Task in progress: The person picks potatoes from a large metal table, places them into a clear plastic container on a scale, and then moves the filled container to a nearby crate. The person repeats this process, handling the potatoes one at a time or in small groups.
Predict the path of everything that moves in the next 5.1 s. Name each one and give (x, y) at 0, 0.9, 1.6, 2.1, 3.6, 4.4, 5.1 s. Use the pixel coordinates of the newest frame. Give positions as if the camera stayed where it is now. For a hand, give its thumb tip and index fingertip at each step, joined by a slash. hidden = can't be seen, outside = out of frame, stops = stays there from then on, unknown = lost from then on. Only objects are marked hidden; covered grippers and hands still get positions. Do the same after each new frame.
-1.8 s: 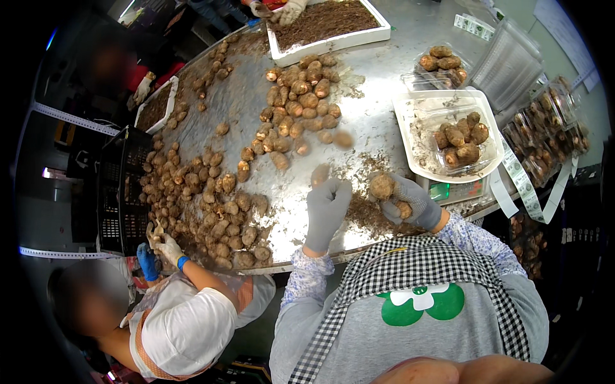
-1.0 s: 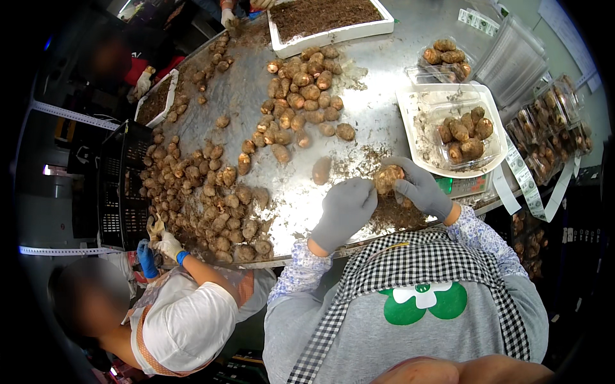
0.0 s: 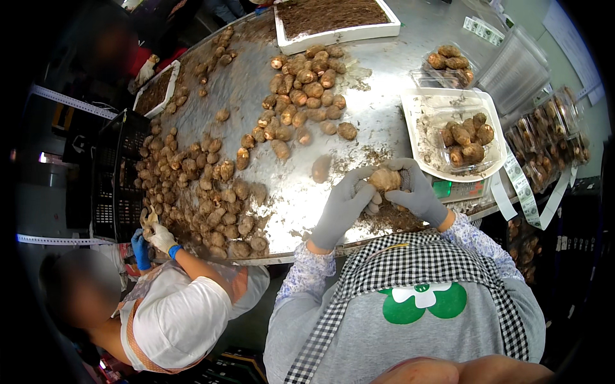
large brown potato: (385, 180) (385, 184) (386, 185) (385, 185) (389, 185) (387, 180) (473, 153)
left hand: (371, 187)/(374, 171) (369, 190)/(375, 176) (373, 191)/(374, 179) (360, 183)/(365, 176) (372, 187)/(374, 182) (374, 181)/(375, 169) (363, 179)/(359, 170)
right hand: (388, 192)/(389, 164) (388, 197)/(379, 171) (387, 197)/(380, 168) (391, 192)/(375, 177) (390, 199)/(384, 172) (389, 190)/(384, 173) (496, 130)/(495, 123)

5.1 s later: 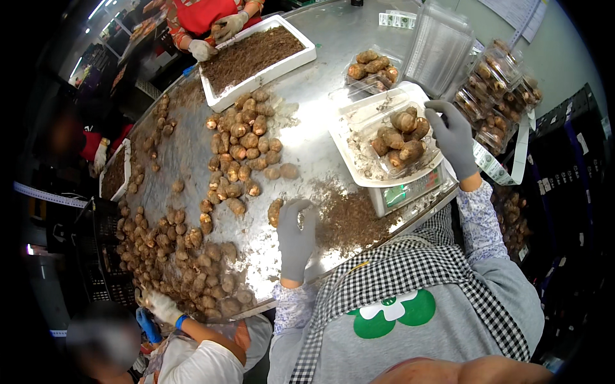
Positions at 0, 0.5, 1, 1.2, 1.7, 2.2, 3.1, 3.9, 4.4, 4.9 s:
small brown potato: hidden hidden (340, 227) (369, 168) (398, 147) (398, 152) (349, 223) (355, 225) (327, 225) (348, 133)
round pale-tipped potato: hidden hidden hidden hidden hidden hidden (305, 185) (393, 163) stops
left hand: (313, 213)/(308, 206) (348, 229)/(329, 201) (326, 219)/(323, 210) (316, 221)/(305, 207) (317, 223)/(315, 213) (322, 227)/(319, 222) (291, 183)/(312, 180) (323, 186)/(320, 177) (321, 205)/(326, 198) (350, 102)/(351, 91)
right hand: (427, 119)/(426, 112) (336, 226)/(329, 207) (342, 238)/(343, 225) (366, 176)/(363, 159) (395, 151)/(398, 138) (397, 155)/(400, 139) (352, 228)/(346, 221) (352, 236)/(352, 220) (369, 249)/(368, 240) (465, 104)/(455, 103)

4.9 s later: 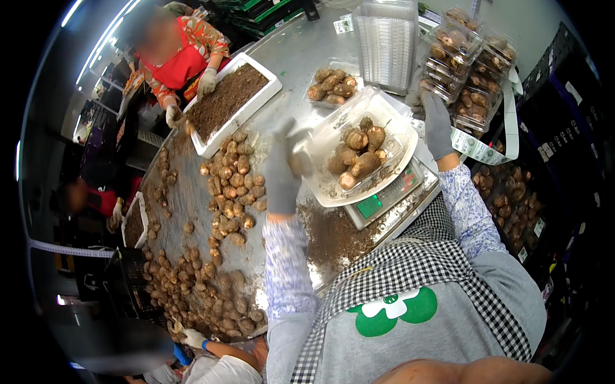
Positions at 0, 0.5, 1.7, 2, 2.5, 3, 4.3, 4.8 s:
clear plastic clamshell container: (358, 154) (364, 158) (527, 212) (544, 237) (533, 228) (526, 177) hidden hidden
clear plastic clamshell container: hidden hidden hidden hidden hidden hidden (399, 47) (355, 59)
small brown potato: (300, 163) (325, 195) hidden hidden hidden hidden (293, 251) (290, 256)
left hand: (290, 137)/(297, 123) (339, 193)/(329, 179) (489, 242)/(493, 230) (418, 183)/(416, 179) (436, 178)/(436, 175) (435, 199)/(432, 198) (283, 240)/(281, 232) (280, 243)/(264, 241)
right hand: (424, 95)/(415, 96) (400, 147)/(394, 140) (520, 229)/(517, 215) (544, 246)/(546, 242) (534, 235)/(540, 240) (529, 170)/(527, 164) (410, 10)/(404, 7) (401, 72)/(391, 60)

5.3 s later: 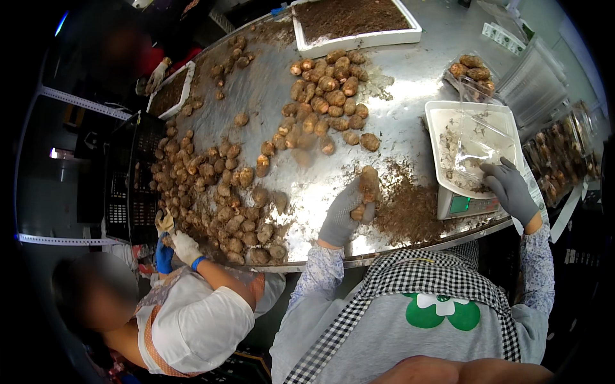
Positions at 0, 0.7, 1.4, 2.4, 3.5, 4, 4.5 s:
small brown potato: (357, 212) (467, 171) stops
oblong brown potato: (369, 182) (485, 157) stops
round brown potato: (370, 142) (370, 142) (395, 184) (419, 214) (426, 212) (483, 153) (481, 174)
small pale-tipped potato: (328, 146) (328, 146) (328, 146) (328, 146) (328, 146) (344, 158) (363, 173)
left hand: (367, 190)/(373, 174) (466, 143)/(458, 119) (402, 197)/(389, 172) (406, 225)/(404, 215) (401, 205)/(397, 206) (336, 148)/(323, 140) (366, 183)/(352, 159)
right hand: (490, 180)/(486, 172) (487, 189)/(487, 180) (413, 196)/(412, 168) (422, 224)/(420, 202) (430, 226)/(439, 204) (483, 172)/(484, 166) (397, 196)/(394, 173)

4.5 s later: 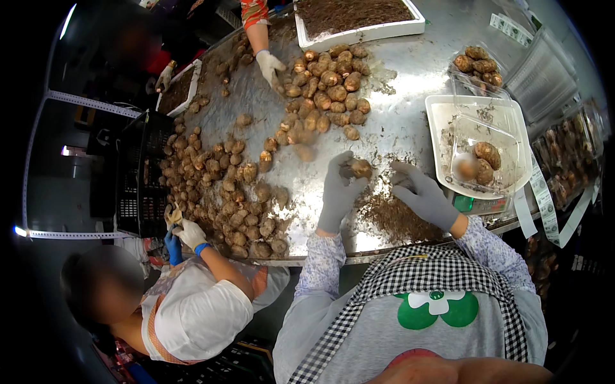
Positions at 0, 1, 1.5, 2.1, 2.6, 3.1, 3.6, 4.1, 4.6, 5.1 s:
small pale-tipped potato: (360, 169) (397, 194) (399, 202) (399, 204) (404, 201) (405, 199) (402, 206) (413, 209) (411, 214) (401, 205)
oval brown potato: (305, 153) (305, 153) (305, 153) (305, 153) (305, 153) (305, 153) (305, 153) (305, 153) (343, 167) (382, 198)
left hand: (364, 179)/(351, 155) (386, 209)/(384, 197) (375, 196)/(378, 200) (390, 210)/(387, 205) (377, 196)/(374, 195) (386, 215)/(388, 202) (370, 185)/(365, 188) (323, 167)/(316, 169) (344, 175)/(344, 152) (376, 200)/(382, 179)
right hand: (395, 192)/(393, 169) (400, 204)/(392, 177) (394, 216)/(386, 192) (402, 212)/(395, 191) (401, 214)/(391, 197) (400, 212)/(392, 192) (401, 215)/(386, 203) (410, 187)/(397, 208) (401, 203)/(394, 204) (383, 215)/(385, 185)

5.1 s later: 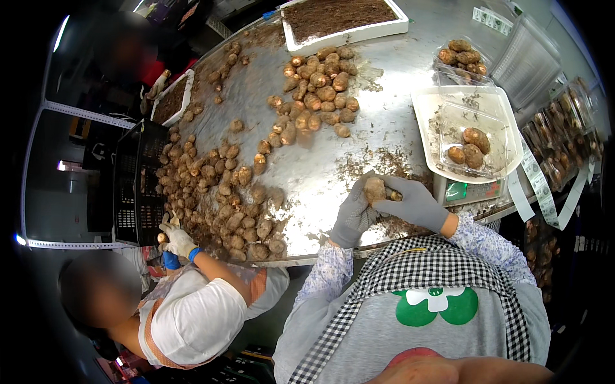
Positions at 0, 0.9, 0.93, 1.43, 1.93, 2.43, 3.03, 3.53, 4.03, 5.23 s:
small pale-tipped potato: (394, 195) (401, 191) (401, 191) (403, 193) (404, 196) (404, 202) (407, 196) hidden hidden hidden
oval brown potato: (375, 190) (385, 185) (386, 185) (385, 185) (391, 184) (390, 193) (387, 192) (458, 130) stops
left hand: (369, 194)/(374, 173) (376, 186)/(376, 174) (373, 184)/(374, 175) (369, 181)/(374, 177) (374, 193)/(373, 181) (374, 195)/(373, 187) (358, 181)/(355, 168) (361, 179)/(353, 164) (317, 141)/(298, 131) (321, 161)/(334, 156)
right hand: (377, 207)/(378, 179) (385, 199)/(389, 175) (385, 200)/(389, 176) (385, 201)/(390, 181) (394, 197)/(398, 173) (394, 204)/(399, 185) (391, 210)/(392, 187) (466, 130)/(474, 112) (426, 162)/(421, 141) (387, 167)/(384, 181)

